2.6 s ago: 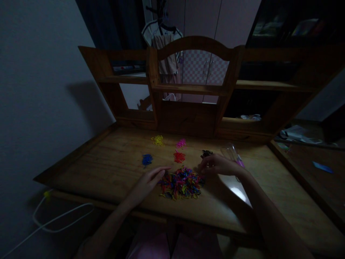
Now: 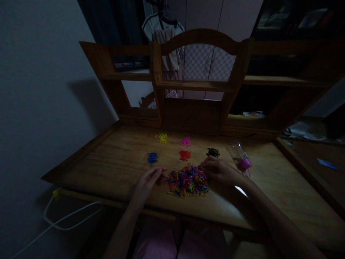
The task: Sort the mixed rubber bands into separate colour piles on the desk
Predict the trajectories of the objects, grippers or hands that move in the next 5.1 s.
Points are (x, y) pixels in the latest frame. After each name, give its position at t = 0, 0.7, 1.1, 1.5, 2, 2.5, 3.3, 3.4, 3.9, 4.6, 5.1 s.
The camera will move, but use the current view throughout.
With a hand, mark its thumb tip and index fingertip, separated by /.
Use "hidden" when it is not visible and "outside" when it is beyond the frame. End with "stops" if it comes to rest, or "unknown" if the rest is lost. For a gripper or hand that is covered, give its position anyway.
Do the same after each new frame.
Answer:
pink rubber band: (199, 168) (203, 161) (188, 140) hidden hidden hidden hidden hidden hidden hidden hidden
yellow rubber band: hidden hidden hidden hidden hidden (199, 167) (166, 135) (164, 136) (161, 135) hidden hidden
left hand: (162, 170)/(166, 170) (162, 170)/(167, 170) (164, 171)/(168, 171) (165, 172)/(168, 172) (164, 172)/(168, 173) (164, 172)/(169, 172) (167, 174)/(170, 174) (166, 174)/(171, 174) (167, 174)/(172, 175) (165, 173)/(170, 174) (165, 172)/(168, 169)
right hand: (206, 172)/(200, 169) (204, 161)/(204, 160) (191, 144)/(189, 142) (202, 167)/(201, 165) (203, 172)/(202, 172) (203, 168)/(202, 169) (168, 139)/(166, 138) (167, 138)/(165, 137) (160, 134)/(164, 140) (162, 132)/(162, 134) (211, 152)/(208, 152)

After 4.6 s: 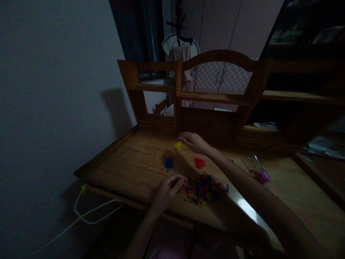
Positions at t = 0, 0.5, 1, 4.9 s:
red rubber band: hidden hidden (191, 186) (197, 168)
left hand: (184, 180)/(187, 181) (183, 178)/(186, 176) (190, 185)/(190, 183) (195, 169)/(197, 168)
right hand: (180, 140)/(180, 141) (228, 163)/(224, 162) (229, 165)/(224, 162) (225, 169)/(220, 168)

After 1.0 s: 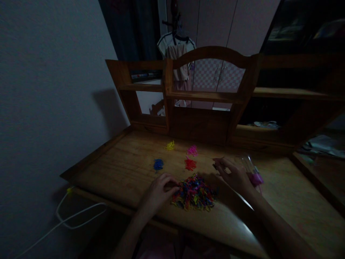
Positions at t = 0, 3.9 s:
red rubber band: (178, 189) (185, 169)
left hand: (178, 187)/(179, 186) (183, 171)/(186, 170)
right hand: (219, 166)/(214, 162) (215, 170)/(210, 169)

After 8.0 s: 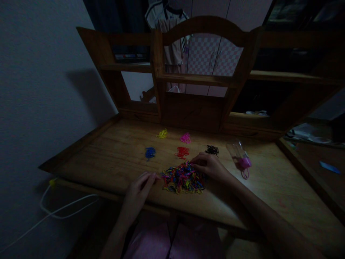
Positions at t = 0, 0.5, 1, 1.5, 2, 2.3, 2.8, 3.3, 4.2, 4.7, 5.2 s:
pink rubber band: (189, 164) (190, 163) (196, 158) (197, 157) (196, 158) (198, 154) (199, 151) (190, 135) hidden hidden hidden
red rubber band: hidden hidden hidden hidden hidden (180, 152) (169, 157) (182, 146) hidden hidden hidden
left hand: (155, 176)/(159, 179) (155, 176)/(159, 180) (156, 173)/(160, 176) (195, 160)/(195, 158) (195, 159)/(193, 159) (181, 151)/(179, 151) (169, 158)/(171, 158) (179, 149)/(185, 145) (178, 149)/(185, 146) (179, 146)/(189, 142) (189, 155)/(190, 157)
right hand: (194, 165)/(191, 164) (195, 161)/(194, 162) (198, 157)/(196, 161) (199, 158)/(196, 161) (198, 158)/(196, 160) (200, 154)/(198, 156) (201, 150)/(199, 152) (191, 135)/(190, 134) (195, 136)/(193, 139) (215, 145)/(212, 148) (206, 165)/(204, 165)

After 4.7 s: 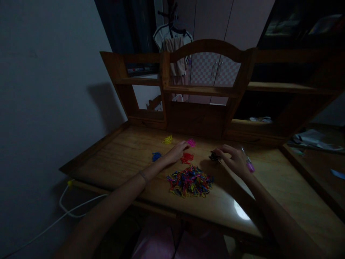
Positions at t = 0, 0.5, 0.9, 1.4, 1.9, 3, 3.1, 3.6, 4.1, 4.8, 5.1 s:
blue rubber band: hidden hidden (202, 169) (203, 165) (201, 167) (197, 161) (193, 160) (155, 155) hidden hidden hidden
black rubber band: hidden hidden (206, 169) (211, 157) (211, 158) hidden hidden hidden hidden hidden hidden
pink rubber band: hidden hidden hidden hidden hidden (206, 165) (207, 162) (207, 163) (194, 142) hidden hidden
left hand: (183, 151)/(193, 148) (193, 160)/(194, 161) (202, 172)/(203, 172) (202, 166)/(202, 166) (200, 167)/(202, 166) (197, 163)/(197, 159) (193, 161)/(193, 157) (155, 155)/(156, 154) (149, 164)/(151, 162) (168, 180)/(173, 177) (181, 182)/(185, 177)
right hand: (218, 151)/(215, 153) (210, 170)/(208, 170) (210, 171)/(206, 170) (215, 157)/(211, 157) (215, 158)/(210, 156) (209, 165)/(206, 165) (210, 163)/(208, 164) (208, 163)/(208, 163) (195, 143)/(194, 143) (211, 151)/(208, 151) (209, 169)/(205, 167)

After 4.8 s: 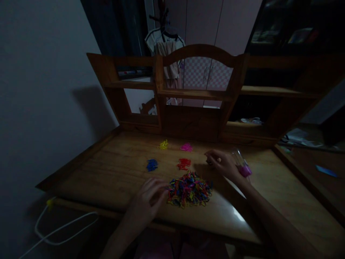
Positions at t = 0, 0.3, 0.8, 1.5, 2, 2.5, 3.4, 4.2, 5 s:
black rubber band: hidden hidden hidden (207, 178) (209, 164) hidden hidden hidden hidden
left hand: (166, 190)/(171, 186) (179, 190)/(184, 185) (181, 180)/(185, 173) (190, 174)/(195, 173) (197, 175)/(197, 175) (197, 176)/(198, 173) (185, 174)/(187, 173) (199, 173)/(197, 173) (197, 178)/(193, 172)
right hand: (209, 156)/(206, 156) (207, 174)/(204, 172) (211, 182)/(208, 181) (214, 184)/(210, 184) (209, 167)/(209, 169) (206, 176)/(201, 173) (207, 178)/(205, 176) (207, 177)/(205, 176) (205, 175)/(200, 172)

